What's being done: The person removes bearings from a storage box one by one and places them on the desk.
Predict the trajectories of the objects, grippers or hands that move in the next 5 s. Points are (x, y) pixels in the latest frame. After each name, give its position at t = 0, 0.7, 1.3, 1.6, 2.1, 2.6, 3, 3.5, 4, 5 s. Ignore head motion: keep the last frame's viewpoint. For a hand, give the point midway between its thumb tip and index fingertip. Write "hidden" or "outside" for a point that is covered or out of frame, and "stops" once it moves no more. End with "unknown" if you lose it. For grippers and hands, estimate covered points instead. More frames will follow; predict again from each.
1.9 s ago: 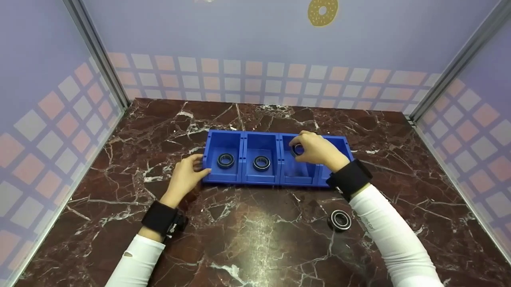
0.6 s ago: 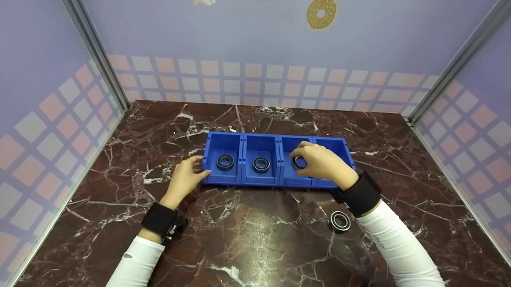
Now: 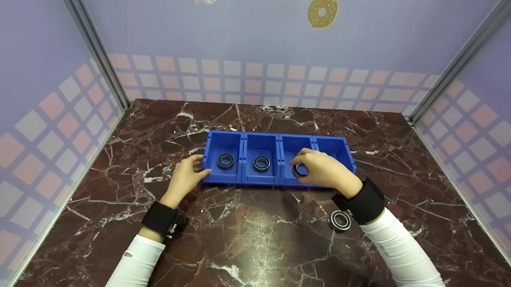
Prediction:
black and silver ball bearing: (301, 170) (302, 180) (304, 188) (304, 192) (304, 200) (302, 208) (301, 213) (300, 218) stops
right hand: (293, 170) (294, 180) (295, 188) (296, 193) (297, 200) (296, 207) (295, 214) (294, 218) (293, 221) (291, 221)

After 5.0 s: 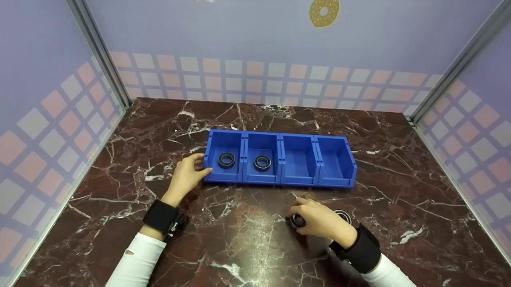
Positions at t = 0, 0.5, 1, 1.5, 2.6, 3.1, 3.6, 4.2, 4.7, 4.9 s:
right hand: (291, 220) (291, 220) (291, 219) (294, 212) (319, 188) (337, 179) (348, 171) (351, 166) (347, 166) (345, 166)

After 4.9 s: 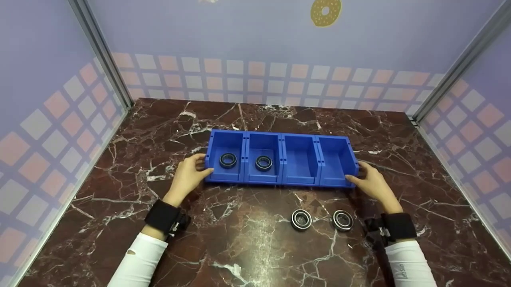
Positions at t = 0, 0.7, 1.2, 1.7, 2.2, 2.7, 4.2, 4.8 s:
left hand: (208, 159) (207, 159) (208, 159) (208, 159) (207, 158) (206, 157) (222, 149) (238, 148)

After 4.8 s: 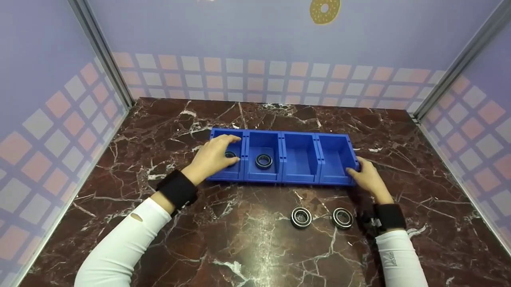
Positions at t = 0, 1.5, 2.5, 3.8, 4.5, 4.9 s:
left hand: (237, 146) (267, 151) (269, 153) (264, 159) stops

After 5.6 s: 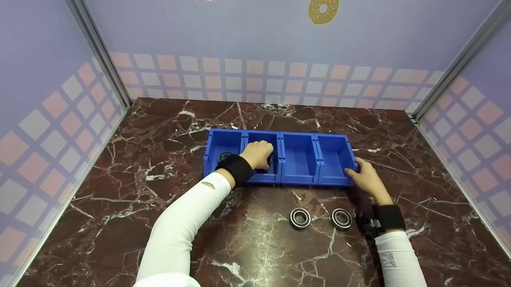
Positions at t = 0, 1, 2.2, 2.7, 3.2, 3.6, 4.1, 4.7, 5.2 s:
black and silver ball bearing: (267, 159) (267, 151) (267, 148) (267, 148) (265, 147) (264, 150) (264, 154) (264, 161) (264, 171)
left hand: (264, 158) (265, 153) (266, 149) (266, 148) (265, 149) (264, 151) (263, 155) (262, 163) (262, 173)

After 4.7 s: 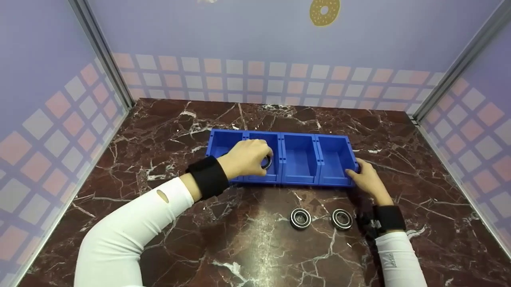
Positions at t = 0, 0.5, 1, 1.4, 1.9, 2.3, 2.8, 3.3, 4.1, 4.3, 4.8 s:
black and silver ball bearing: (264, 162) (264, 171) (265, 183) (266, 193) (266, 202) (265, 209) (265, 214) (264, 218) stops
left hand: (263, 164) (263, 174) (264, 184) (265, 194) (264, 204) (265, 210) (263, 215) stops

